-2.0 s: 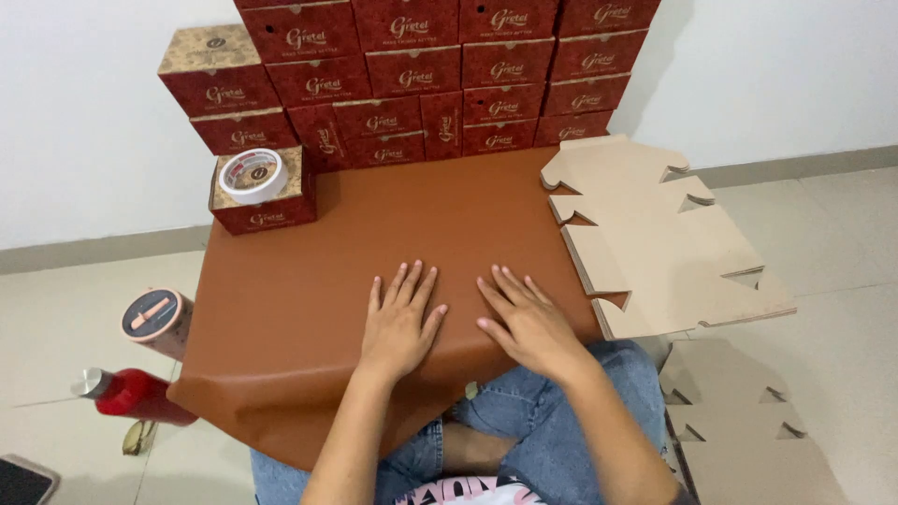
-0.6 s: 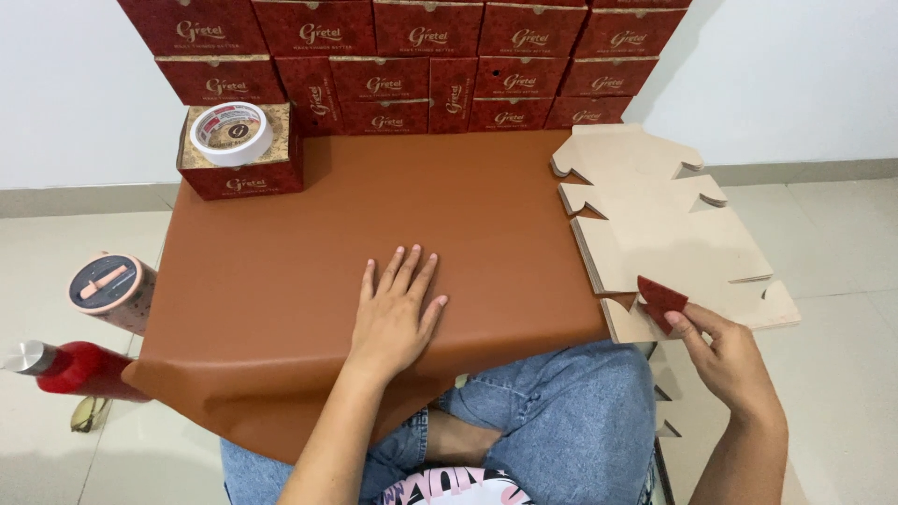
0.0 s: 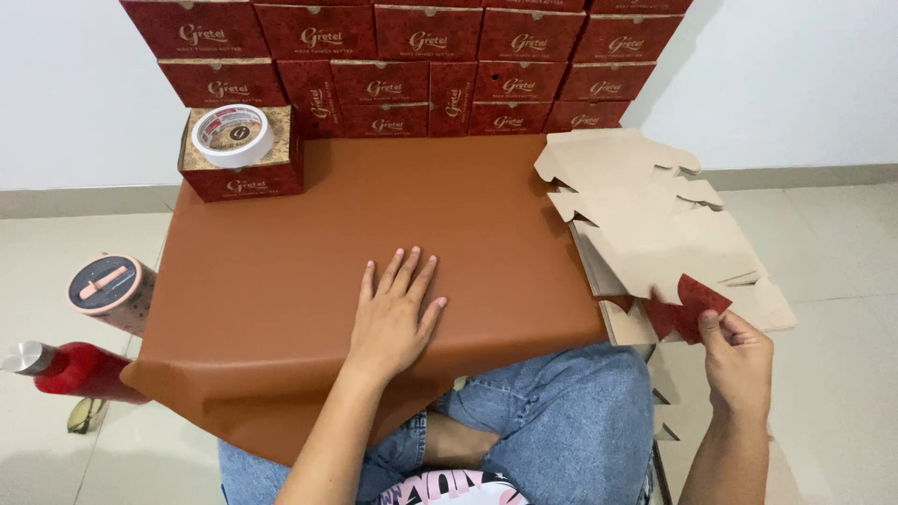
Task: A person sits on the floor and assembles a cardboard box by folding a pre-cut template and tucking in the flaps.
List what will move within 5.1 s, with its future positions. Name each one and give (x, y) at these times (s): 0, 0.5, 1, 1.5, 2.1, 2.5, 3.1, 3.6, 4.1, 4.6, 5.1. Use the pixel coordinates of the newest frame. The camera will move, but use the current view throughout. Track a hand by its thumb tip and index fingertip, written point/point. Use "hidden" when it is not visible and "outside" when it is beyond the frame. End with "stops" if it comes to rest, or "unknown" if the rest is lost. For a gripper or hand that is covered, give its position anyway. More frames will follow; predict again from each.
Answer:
pre-cut cardboard box template, tan with red printed side: (657, 224) (622, 217) (449, 249) (420, 253) (427, 253) (445, 242) (434, 252) (434, 255) (433, 255) (436, 263) (422, 299)
left hand: (442, 300)/(427, 259) (442, 298)/(405, 243) (412, 401)/(387, 314) (364, 359)/(372, 342) (369, 314)/(360, 293) (364, 305)/(363, 267) (355, 305)/(354, 267) (349, 308)/(352, 270) (396, 375)/(379, 293) (388, 387)/(380, 297) (330, 344)/(331, 345)
right hand: (707, 310)/(701, 308) (642, 274)/(635, 293) (382, 389)/(380, 324) (507, 348)/(484, 322) (492, 301)/(482, 276) (350, 354)/(375, 293) (504, 322)/(528, 281) (365, 367)/(371, 308) (489, 354)/(505, 284) (493, 369)/(490, 295) (534, 322)/(534, 303)

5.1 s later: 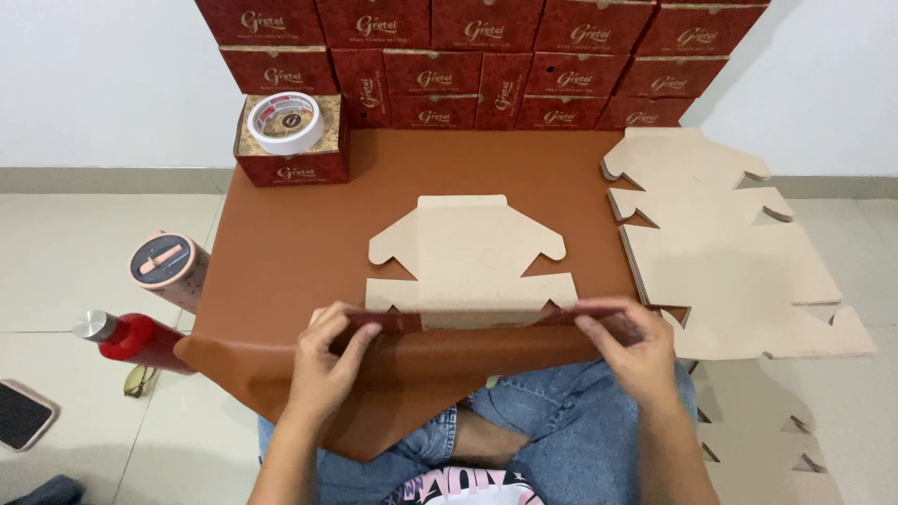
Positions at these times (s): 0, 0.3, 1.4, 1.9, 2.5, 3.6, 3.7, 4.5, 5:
pre-cut cardboard box template, tan with red printed side: (470, 292) (467, 273) (462, 276) (474, 278) (478, 304) (470, 279) stops
left hand: (376, 329)/(377, 331) (386, 288)/(369, 293) (374, 288)/(378, 256) (406, 281)/(383, 228) (375, 329)/(403, 310) (400, 270)/(399, 262) (393, 267)/(397, 261) (410, 254)/(407, 193) (425, 249)/(433, 226)
right hand: (581, 324)/(583, 305) (545, 282)/(578, 235) (522, 295)/(529, 250) (538, 276)/(548, 212) (560, 315)/(529, 293) (472, 280)/(488, 244) (427, 283)/(444, 243) (537, 257)/(514, 224) (523, 244)/(497, 220)

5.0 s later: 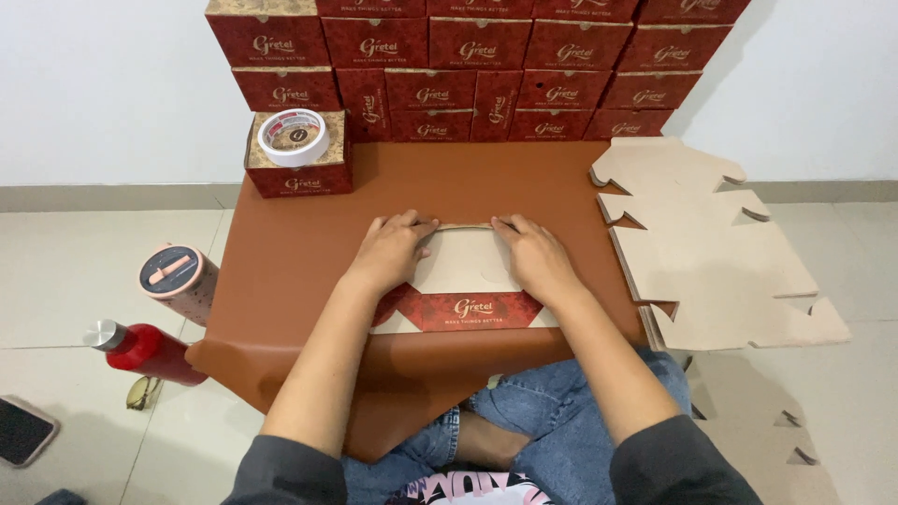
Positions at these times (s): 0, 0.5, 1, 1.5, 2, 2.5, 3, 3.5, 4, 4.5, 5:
pre-cut cardboard box template, tan with red printed side: (467, 282) (477, 282) (476, 275) (439, 284) (430, 284) (444, 276) (472, 265) (474, 270) (475, 277) (474, 277) (433, 270)
left hand: (427, 253)/(434, 231) (425, 255)/(424, 236) (442, 223)/(437, 213) (339, 232)/(342, 233) (292, 298)/(277, 294) (319, 308)/(302, 293) (461, 337)/(433, 280) (431, 286)/(414, 245) (432, 267)/(411, 226) (471, 367)/(423, 293) (340, 316)/(318, 295)
right hand: (520, 248)/(495, 225) (443, 257)/(430, 225) (530, 295)/(524, 256) (457, 369)/(442, 295) (562, 284)/(545, 283) (408, 356)/(410, 312) (484, 323)/(473, 301) (458, 323)/(466, 282) (458, 325)/(464, 284) (462, 317)/(479, 275) (467, 373)/(476, 292)

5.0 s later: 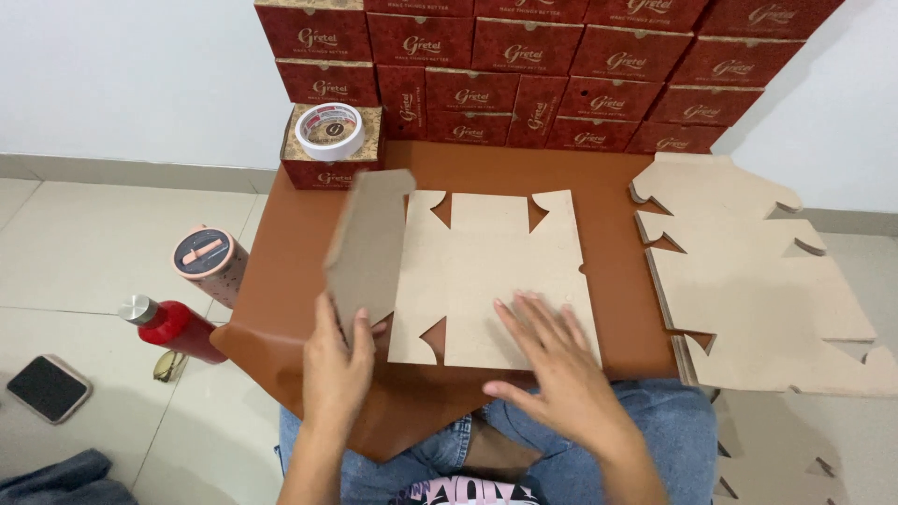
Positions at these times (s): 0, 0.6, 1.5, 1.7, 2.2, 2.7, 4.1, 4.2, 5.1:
left hand: (359, 316)/(339, 293) (497, 350)/(513, 323) (456, 401)/(471, 325) (454, 326)/(458, 296) (451, 314)/(461, 297) (421, 311)/(447, 279) (415, 377)/(404, 333) (392, 432)/(398, 344) (358, 326)/(376, 313)
right hand: (482, 387)/(498, 303) (574, 323)/(593, 274) (543, 372)/(541, 323) (536, 333)/(548, 329) (532, 323)/(533, 312) (450, 339)/(455, 296) (451, 375)/(438, 330) (450, 374)/(436, 331) (403, 379)/(390, 328)

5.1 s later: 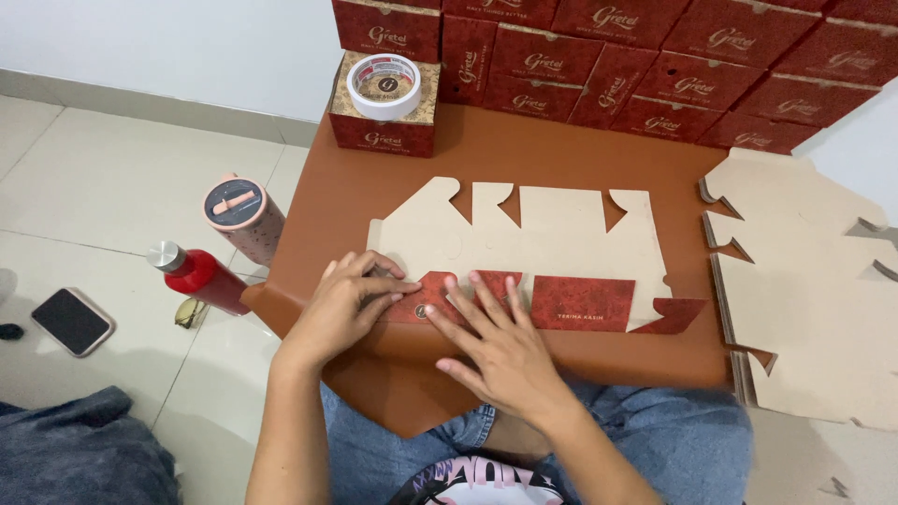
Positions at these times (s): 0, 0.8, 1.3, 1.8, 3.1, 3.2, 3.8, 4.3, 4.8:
pre-cut cardboard box template, tan with red printed side: (519, 271) (519, 272) (589, 273) (567, 253) (547, 246) (546, 244) (539, 247) (531, 248) (528, 245)
left hand: (394, 301)/(414, 290) (417, 328)/(406, 268) (446, 241)/(456, 238) (539, 302)/(532, 290) (526, 312)/(519, 260) (526, 314)/(519, 259) (521, 313)/(513, 261) (518, 307)/(537, 239) (524, 305)/(537, 272)
right hand: (438, 363)/(429, 308) (604, 349)/(677, 315) (675, 421)/(678, 400) (486, 398)/(506, 352) (556, 394)/(578, 338) (553, 378)/(576, 322) (633, 352)/(649, 320) (546, 344)/(559, 299) (546, 267)/(577, 219)

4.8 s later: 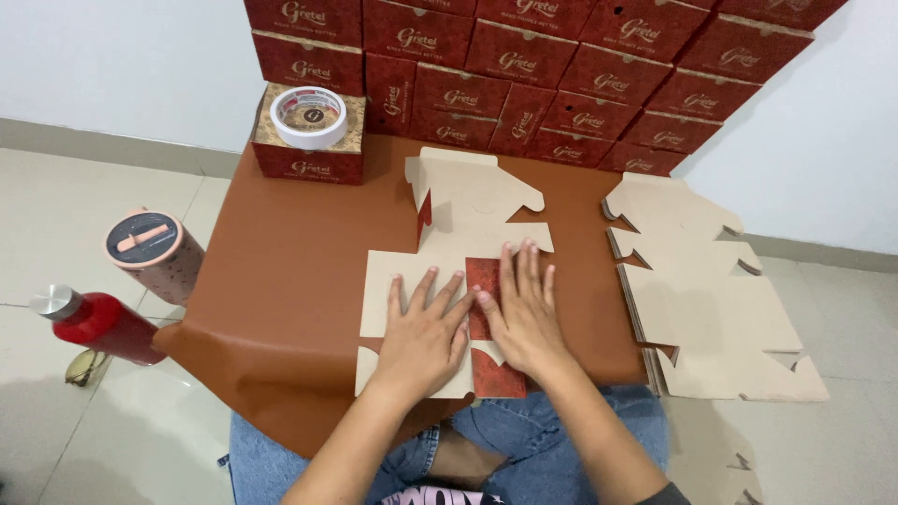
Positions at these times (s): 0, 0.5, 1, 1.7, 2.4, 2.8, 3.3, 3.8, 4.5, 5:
pre-cut cardboard box template, tan with red printed side: (463, 271) (462, 267) (463, 270) (460, 268) (462, 267) (472, 268) (473, 297) (497, 285) (487, 279) (500, 284)
left hand: (462, 328)/(473, 296) (463, 327)/(476, 290) (465, 329)/(477, 292) (468, 328)/(473, 284) (469, 328)/(472, 283) (416, 305)/(424, 263) (393, 381)/(412, 346) (359, 356)/(348, 314) (393, 291)/(351, 258) (426, 315)/(413, 260)
right hand: (481, 291)/(506, 245) (497, 268)/(495, 234) (478, 262)/(485, 231) (500, 214)/(496, 196) (495, 190)/(489, 168) (586, 225)/(591, 191) (592, 379)/(583, 329) (572, 301)/(584, 249) (449, 347)/(441, 333) (486, 275)/(476, 239)

